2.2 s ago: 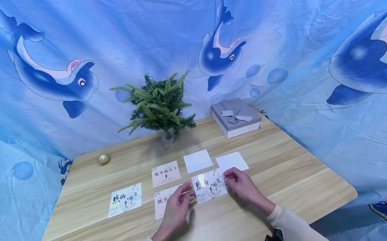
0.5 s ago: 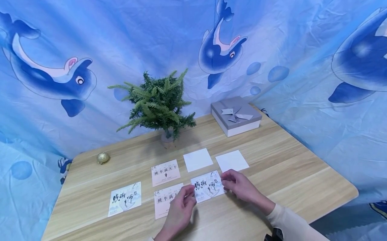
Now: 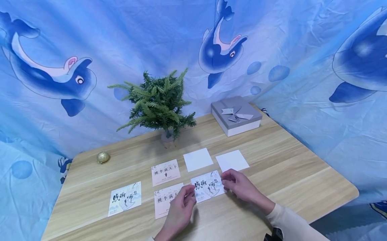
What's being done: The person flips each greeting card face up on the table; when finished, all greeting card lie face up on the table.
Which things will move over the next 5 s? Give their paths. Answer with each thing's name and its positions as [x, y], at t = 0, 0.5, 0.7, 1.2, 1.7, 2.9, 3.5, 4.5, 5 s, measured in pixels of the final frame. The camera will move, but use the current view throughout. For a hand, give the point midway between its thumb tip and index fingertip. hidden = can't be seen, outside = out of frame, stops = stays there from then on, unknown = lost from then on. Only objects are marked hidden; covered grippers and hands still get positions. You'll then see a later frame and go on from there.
left hand: [193, 194] [186, 183] [183, 174] [183, 164] [182, 164] stops
right hand: [220, 181] [225, 167] [223, 163] [213, 158] [208, 159] [211, 156] [211, 153] stops

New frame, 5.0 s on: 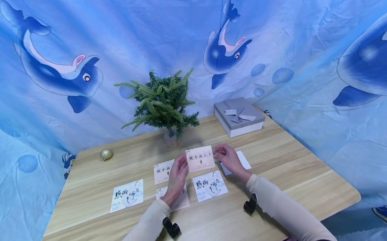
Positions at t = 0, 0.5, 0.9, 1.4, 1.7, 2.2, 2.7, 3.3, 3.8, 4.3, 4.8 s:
left hand: [182, 163] [184, 163] [185, 161] [183, 159] [182, 160] [182, 161] [182, 160] [194, 159] [210, 162] [215, 166] [215, 165]
right hand: [212, 153] [210, 155] [210, 155] [210, 156] [210, 156] [209, 156] [215, 152] [241, 155] [250, 157] [246, 157] [246, 156]

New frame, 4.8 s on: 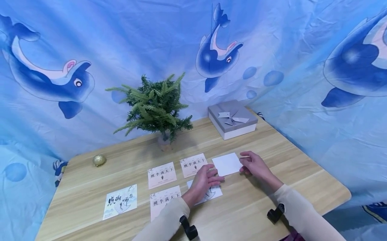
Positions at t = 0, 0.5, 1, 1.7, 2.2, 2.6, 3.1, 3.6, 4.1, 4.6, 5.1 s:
pink greeting card with white back: [227, 164] [222, 163] [222, 163] [227, 163] [229, 160] [229, 156] [230, 159] [232, 161] [229, 162] [227, 164] [227, 165]

